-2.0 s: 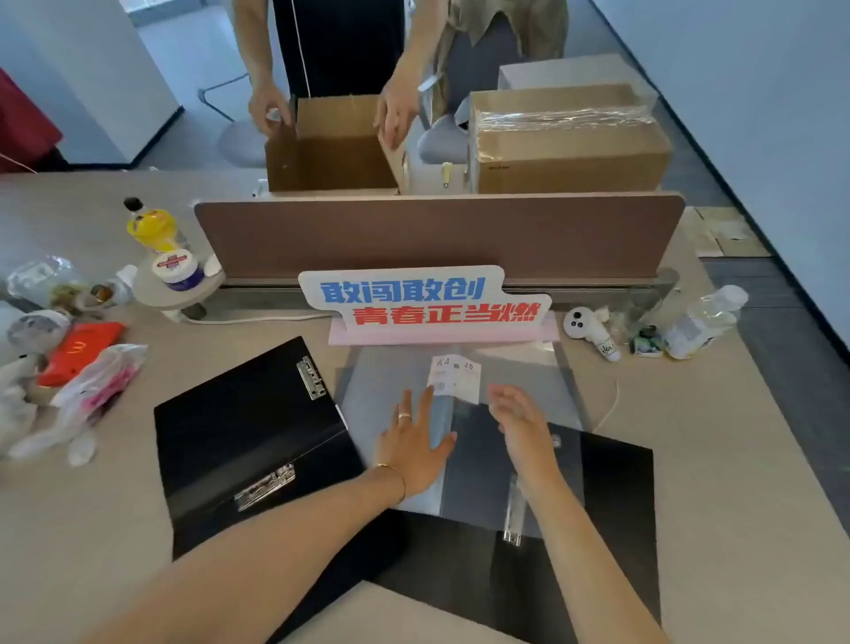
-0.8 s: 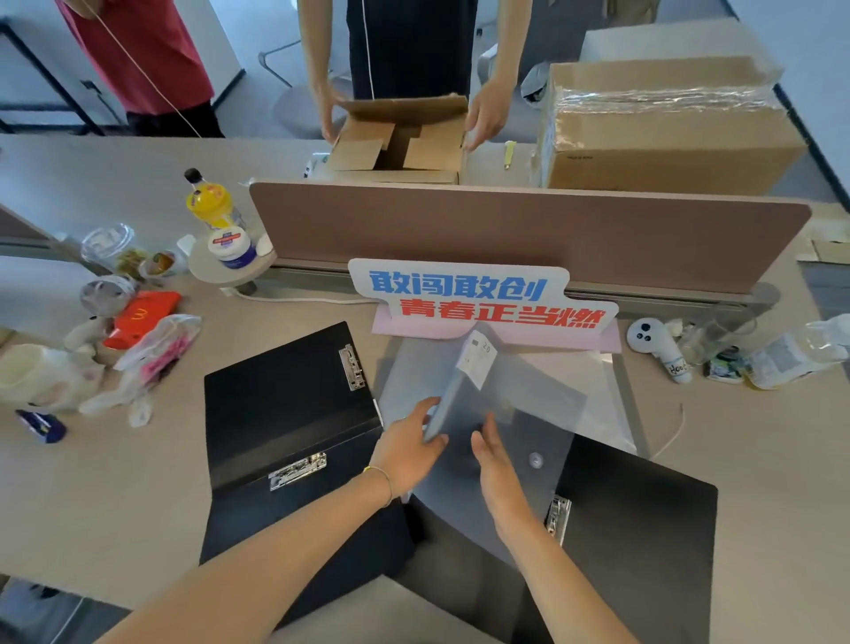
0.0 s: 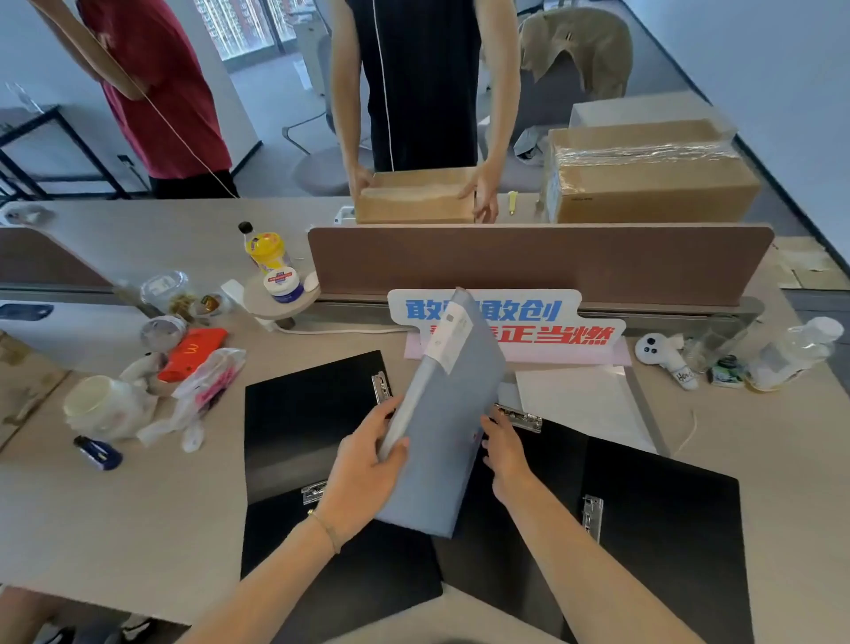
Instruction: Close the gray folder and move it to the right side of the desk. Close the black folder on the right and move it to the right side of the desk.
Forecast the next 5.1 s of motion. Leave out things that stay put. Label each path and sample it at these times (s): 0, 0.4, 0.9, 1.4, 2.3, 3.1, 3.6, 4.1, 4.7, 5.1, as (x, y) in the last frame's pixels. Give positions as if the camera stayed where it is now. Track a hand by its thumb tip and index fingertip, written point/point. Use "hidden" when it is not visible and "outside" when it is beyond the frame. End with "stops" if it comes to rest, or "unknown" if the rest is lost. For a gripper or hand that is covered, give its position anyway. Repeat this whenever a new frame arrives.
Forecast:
gray plastic folder: (441, 418) (438, 420) (551, 456) (755, 503) (789, 500) (805, 492) stops
black clip folder: (584, 524) (584, 524) (584, 524) (584, 524) (584, 524) (584, 524) (567, 519) (537, 500) (600, 503) (623, 496)
left hand: (405, 439)/(406, 400) (367, 440)/(362, 403) (474, 444)/(469, 424) (698, 485)/(681, 452) (736, 473)/(739, 471) (527, 476)/(545, 465) (438, 480)/(436, 447) (410, 463)/(411, 458) (523, 451)/(543, 447) (539, 498)/(547, 488)
right hand: (482, 417)/(483, 406) (497, 427)/(501, 399) (618, 435)/(648, 405) outside outside (661, 476)/(655, 451) (573, 543)/(576, 506) (527, 503)/(531, 469) (558, 428)/(559, 411) (687, 477)/(677, 448)

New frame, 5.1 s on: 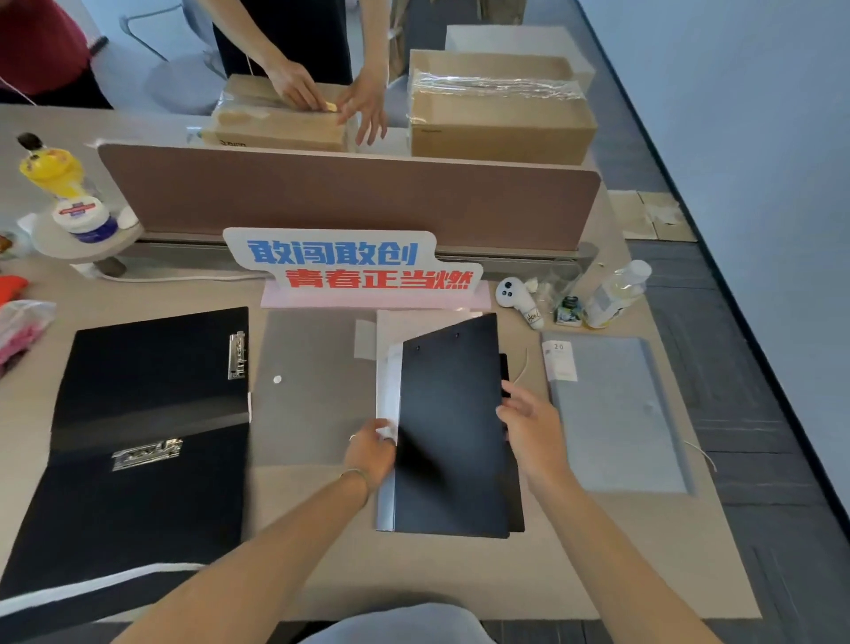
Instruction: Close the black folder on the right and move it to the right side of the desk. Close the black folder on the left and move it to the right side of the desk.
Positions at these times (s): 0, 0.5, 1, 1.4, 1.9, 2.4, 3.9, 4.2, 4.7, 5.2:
black clip folder: (449, 432) (449, 445) (454, 446) (507, 439) (578, 444) (576, 445) (622, 385) stops
black clip folder: (146, 438) (146, 438) (146, 438) (146, 438) (146, 438) (146, 438) (146, 438) (146, 438) (182, 445) (182, 427)
left hand: (384, 440)/(396, 429) (397, 436)/(409, 443) (433, 431)/(429, 416) (481, 414)/(477, 405) (573, 411)/(561, 408) (575, 404)/(563, 397) (212, 446)/(217, 420) (91, 477)/(92, 458) (51, 513)/(46, 517) (99, 523)/(122, 524)
right hand: (503, 409)/(498, 383) (509, 444)/(517, 422) (528, 457)/(530, 430) (605, 421)/(597, 401) (678, 413)/(683, 398) (663, 398)/(670, 389) (315, 400)/(312, 368) (236, 424)/(231, 396) (225, 432)/(227, 403) (276, 376)/(259, 395)

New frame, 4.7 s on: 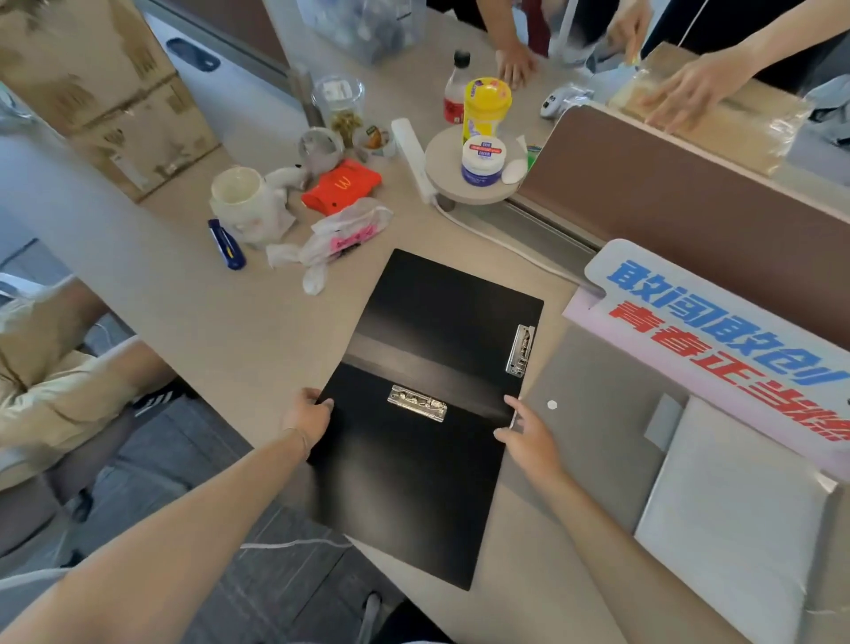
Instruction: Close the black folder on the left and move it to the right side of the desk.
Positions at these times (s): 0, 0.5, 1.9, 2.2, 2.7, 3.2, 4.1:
black clip folder: (418, 392) (430, 380) (534, 411) (583, 437) (605, 439) (635, 469) outside
left hand: (331, 402)/(322, 398) (354, 433)/(363, 440) (401, 386)/(406, 381) (494, 423)/(506, 403) (611, 554)/(602, 509) (545, 408)/(545, 376) outside
right hand: (497, 438)/(502, 403) (587, 427)/(551, 427) (649, 494)/(647, 472) (647, 478)/(642, 452) (640, 473)/(637, 456) (744, 531)/(733, 494) outside

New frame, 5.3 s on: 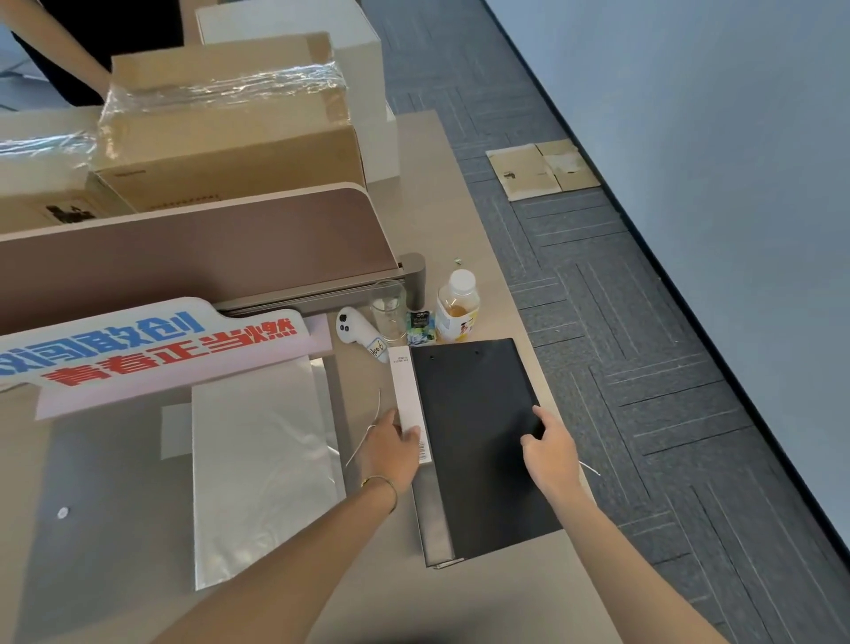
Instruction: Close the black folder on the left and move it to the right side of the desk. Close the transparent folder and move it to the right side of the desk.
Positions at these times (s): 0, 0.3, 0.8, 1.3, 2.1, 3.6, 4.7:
transparent folder with plastic sleeves: (189, 485) (189, 485) (189, 485) (189, 485) (134, 513) (196, 506) (191, 496)
left hand: (415, 423)/(410, 415) (385, 414)/(378, 391) (204, 484)/(210, 450) (15, 576)/(36, 524) outside/(11, 545) (129, 533)/(142, 503) (118, 493)/(115, 493)
right hand: (526, 437)/(533, 408) (489, 431)/(494, 394) (319, 464)/(309, 423) (159, 518)/(147, 483) (159, 540)/(156, 509) (252, 498)/(246, 472) (292, 505)/(297, 475)

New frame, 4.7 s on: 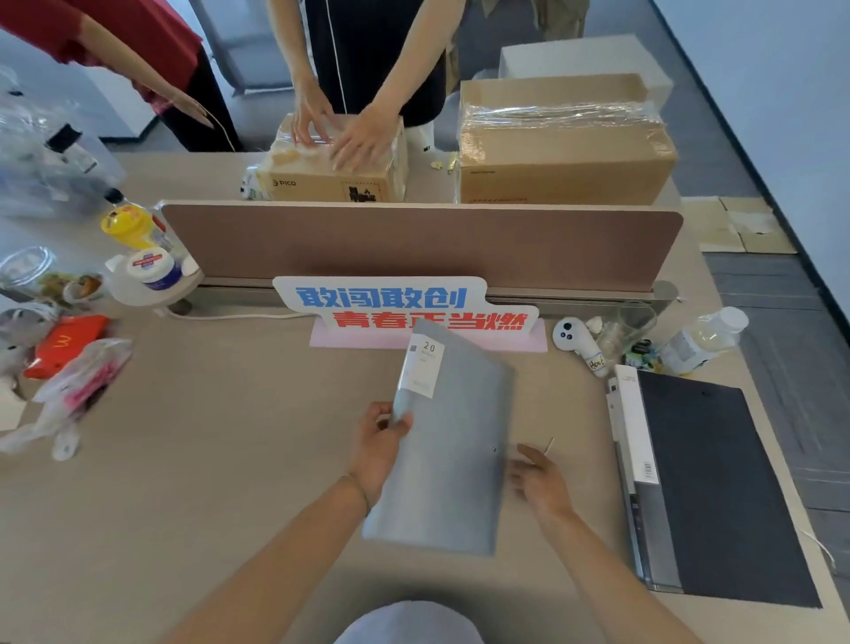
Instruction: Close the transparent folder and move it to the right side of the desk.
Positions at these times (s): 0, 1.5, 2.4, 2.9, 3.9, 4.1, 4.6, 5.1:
transparent folder with plastic sleeves: (445, 441) (680, 487) (688, 490) (691, 452) (519, 452) (439, 441) (290, 420) (266, 417)
left hand: (409, 419)/(405, 418) (652, 467)/(630, 443) (712, 468)/(686, 434) (644, 433)/(649, 402) (483, 433)/(465, 412) (387, 429)/(388, 412) (235, 400)/(235, 394) (217, 390)/(217, 389)
right hand: (516, 478)/(516, 454) (787, 500)/(782, 481) (770, 514)/(770, 485) (800, 492)/(803, 459) (602, 426)/(602, 423) (511, 410)/(503, 407) (347, 385)/(341, 370) (308, 384)/(310, 386)

